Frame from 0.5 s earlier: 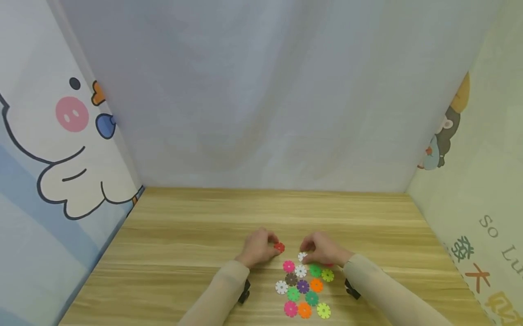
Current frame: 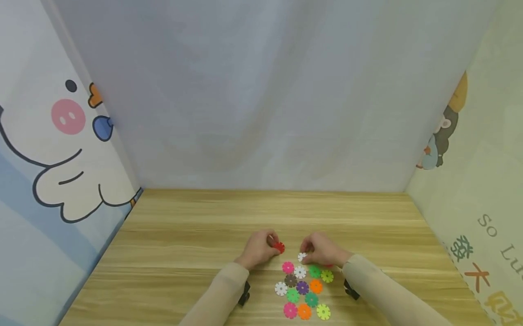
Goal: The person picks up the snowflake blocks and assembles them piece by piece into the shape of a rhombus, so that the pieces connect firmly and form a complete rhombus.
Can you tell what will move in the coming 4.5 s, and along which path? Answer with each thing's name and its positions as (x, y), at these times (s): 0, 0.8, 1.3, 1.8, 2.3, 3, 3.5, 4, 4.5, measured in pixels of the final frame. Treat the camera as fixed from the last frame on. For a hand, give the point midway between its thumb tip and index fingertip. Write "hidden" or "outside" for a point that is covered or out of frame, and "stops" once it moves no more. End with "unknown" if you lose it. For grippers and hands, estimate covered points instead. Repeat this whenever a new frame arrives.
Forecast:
white snowflake block: (302, 257) (301, 254) (298, 247) (294, 245) (290, 244) (290, 244) (289, 244) stops
right hand: (295, 252) (295, 246) (293, 241) (289, 239) (286, 240) (285, 241) stops

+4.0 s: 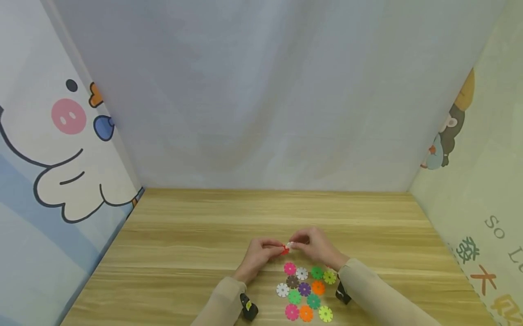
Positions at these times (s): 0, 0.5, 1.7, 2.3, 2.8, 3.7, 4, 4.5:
pink snowflake block: (330, 265) (330, 265) (330, 265) (329, 261) (329, 259) (309, 248) (301, 248) (295, 247)
right hand: (286, 239) (284, 240) (311, 247) (321, 256) (321, 254) (303, 241) (296, 243) (290, 243)

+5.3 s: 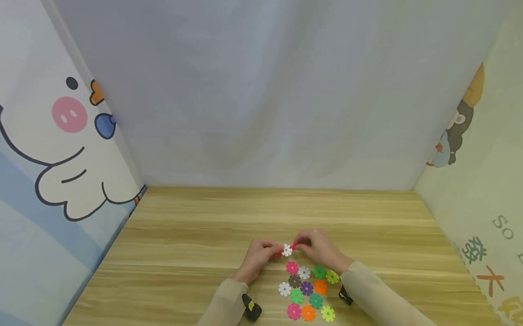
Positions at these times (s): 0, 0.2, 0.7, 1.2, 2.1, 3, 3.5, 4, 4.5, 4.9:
right hand: (288, 243) (288, 243) (285, 244) (286, 241) (282, 240) (298, 238) (313, 250) (320, 267) stops

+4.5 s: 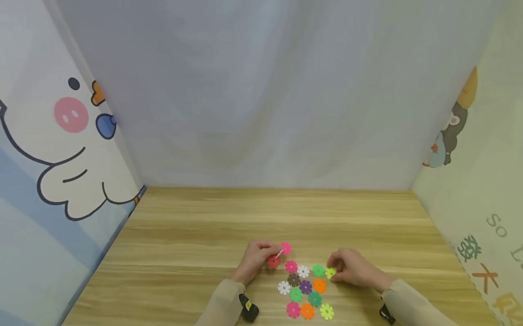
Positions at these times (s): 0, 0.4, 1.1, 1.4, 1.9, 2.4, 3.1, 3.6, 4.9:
yellow snowflake block: (331, 273) (331, 270) (328, 262) (321, 254) (305, 247) (295, 246) (293, 247) (292, 246) (289, 245)
right hand: (321, 267) (322, 264) (318, 256) (314, 247) (300, 240) (292, 239) (289, 241) (288, 243) (284, 242)

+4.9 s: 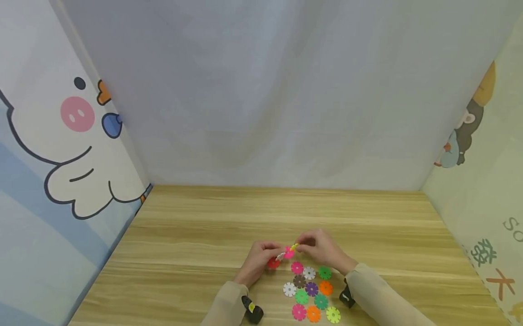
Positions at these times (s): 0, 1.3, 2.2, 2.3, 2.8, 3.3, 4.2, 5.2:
light green snowflake block: (325, 273) (325, 273) (325, 273) (325, 273) (325, 272) (324, 272) (323, 268) (304, 253)
right hand: (290, 243) (285, 244) (304, 257) (307, 259) (316, 264) (317, 264) (316, 260) (298, 249)

